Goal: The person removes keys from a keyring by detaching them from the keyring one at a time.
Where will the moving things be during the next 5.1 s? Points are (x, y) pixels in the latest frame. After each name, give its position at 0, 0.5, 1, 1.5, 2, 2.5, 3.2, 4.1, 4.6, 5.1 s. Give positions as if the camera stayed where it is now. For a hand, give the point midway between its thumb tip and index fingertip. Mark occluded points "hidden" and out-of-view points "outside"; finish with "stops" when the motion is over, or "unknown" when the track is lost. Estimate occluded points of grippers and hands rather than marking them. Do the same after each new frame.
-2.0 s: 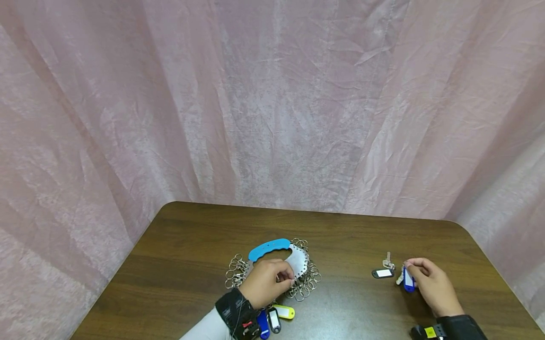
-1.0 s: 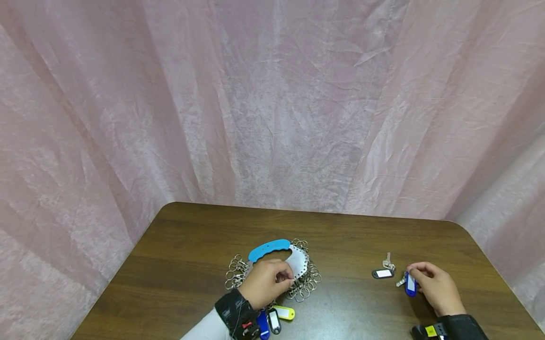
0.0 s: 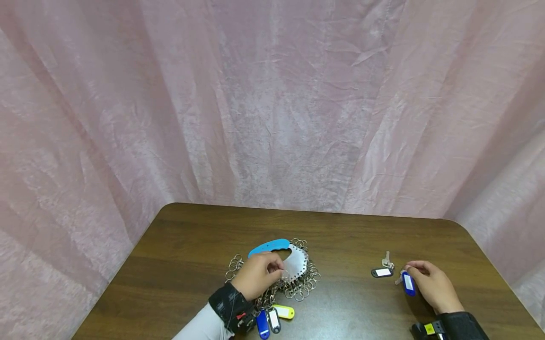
key with yellow tag: (284, 312) (284, 312) (284, 312) (284, 312) (284, 312) (284, 312) (284, 312) (283, 312) (287, 309) (294, 304)
left hand: (280, 271) (277, 272) (273, 271) (270, 266) stops
right hand: (404, 262) (405, 262) (408, 257) (391, 250) (358, 259) (329, 274) (300, 299) (285, 310) (288, 308) (297, 301)

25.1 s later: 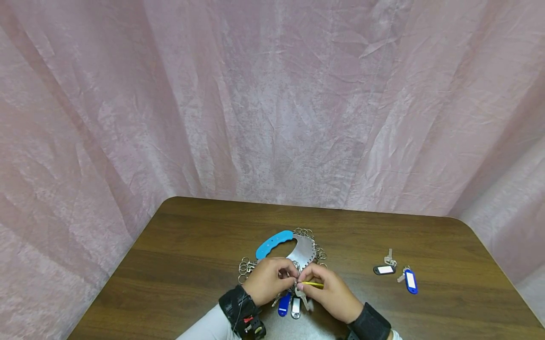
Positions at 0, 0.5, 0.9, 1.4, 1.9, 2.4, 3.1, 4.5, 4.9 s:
key with yellow tag: (312, 284) (312, 284) (312, 284) (312, 283) (312, 282) (312, 283) (310, 284) (312, 281) (319, 275)
right hand: (296, 283) (296, 284) (296, 283) (297, 281) (297, 281) (296, 282) (296, 284) (297, 281) (305, 273)

